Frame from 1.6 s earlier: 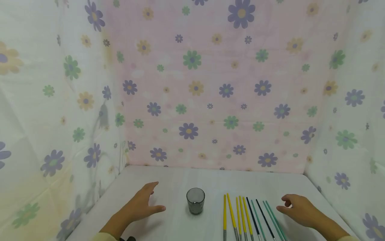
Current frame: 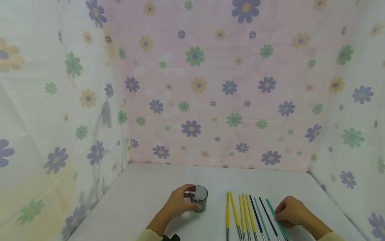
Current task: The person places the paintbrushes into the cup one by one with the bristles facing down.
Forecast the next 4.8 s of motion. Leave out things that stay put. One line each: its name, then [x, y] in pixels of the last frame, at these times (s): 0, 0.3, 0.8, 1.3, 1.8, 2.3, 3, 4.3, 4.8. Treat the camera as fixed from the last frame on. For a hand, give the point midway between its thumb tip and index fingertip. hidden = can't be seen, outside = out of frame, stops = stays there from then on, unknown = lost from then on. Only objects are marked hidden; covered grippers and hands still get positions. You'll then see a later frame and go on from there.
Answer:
teal paintbrush: [279, 220] [279, 220] [281, 220] [276, 210] [268, 197] [254, 182] [234, 173] [208, 186] [208, 187]
right hand: [272, 216] [272, 216] [274, 214] [269, 201] [262, 186] [249, 174] [232, 166] [206, 181] [206, 183]

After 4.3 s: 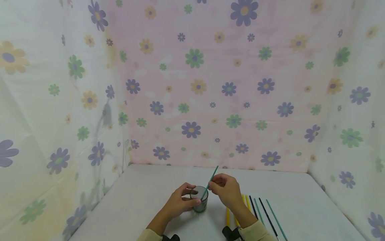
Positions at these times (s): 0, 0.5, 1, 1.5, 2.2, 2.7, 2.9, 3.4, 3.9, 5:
right hand: [206, 181] [206, 183] [207, 183] [208, 183] [214, 183] [224, 186] [229, 188] [245, 192] [257, 196] [269, 212]

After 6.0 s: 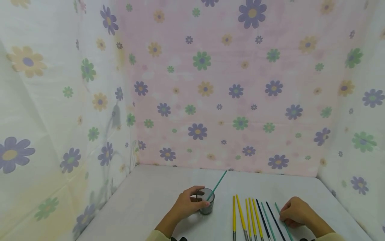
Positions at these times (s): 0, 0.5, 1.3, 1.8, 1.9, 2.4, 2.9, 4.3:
teal paintbrush: [285, 224] [286, 219] [277, 209] [269, 198] [268, 195] [259, 183] [248, 177] [223, 181]
right hand: [278, 216] [277, 210] [269, 190] [264, 177] [264, 174] [259, 162] [253, 157] [224, 170]

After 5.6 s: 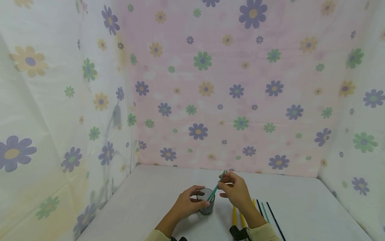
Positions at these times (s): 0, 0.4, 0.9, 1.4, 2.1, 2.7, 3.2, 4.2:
right hand: [214, 179] [213, 181] [215, 181] [217, 180] [218, 182] [229, 187] [240, 191] [262, 204]

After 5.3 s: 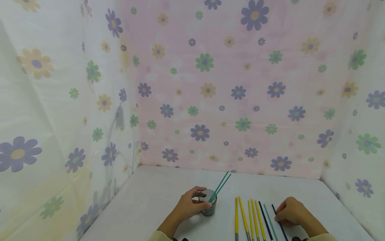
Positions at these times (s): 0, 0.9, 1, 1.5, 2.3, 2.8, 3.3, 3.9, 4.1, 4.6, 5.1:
dark navy paintbrush: [282, 225] [284, 221] [284, 220] [279, 211] [261, 193] [251, 185] [242, 177] [228, 182] [226, 184] [221, 189] [220, 190]
right hand: [273, 216] [275, 208] [274, 206] [270, 192] [258, 175] [252, 170] [246, 167] [233, 171] [230, 173] [224, 178] [221, 181]

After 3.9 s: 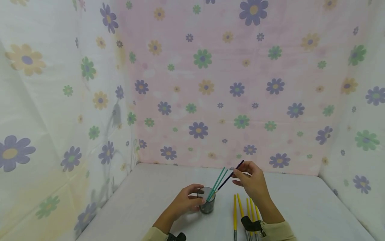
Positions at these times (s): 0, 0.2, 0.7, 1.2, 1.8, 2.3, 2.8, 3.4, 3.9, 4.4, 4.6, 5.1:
dark navy paintbrush: [227, 180] [224, 182] [220, 186] [219, 188] stops
teal paintbrush: [269, 221] [269, 221] [269, 221] [269, 221] [269, 221] [269, 221] [269, 221] [269, 221] [269, 221] [272, 224] [275, 223] [280, 222]
right hand: [232, 169] [228, 171] [222, 176] [220, 179] [220, 181] [223, 187] [228, 192] [240, 199] [251, 205] [259, 209] [263, 211] [272, 214]

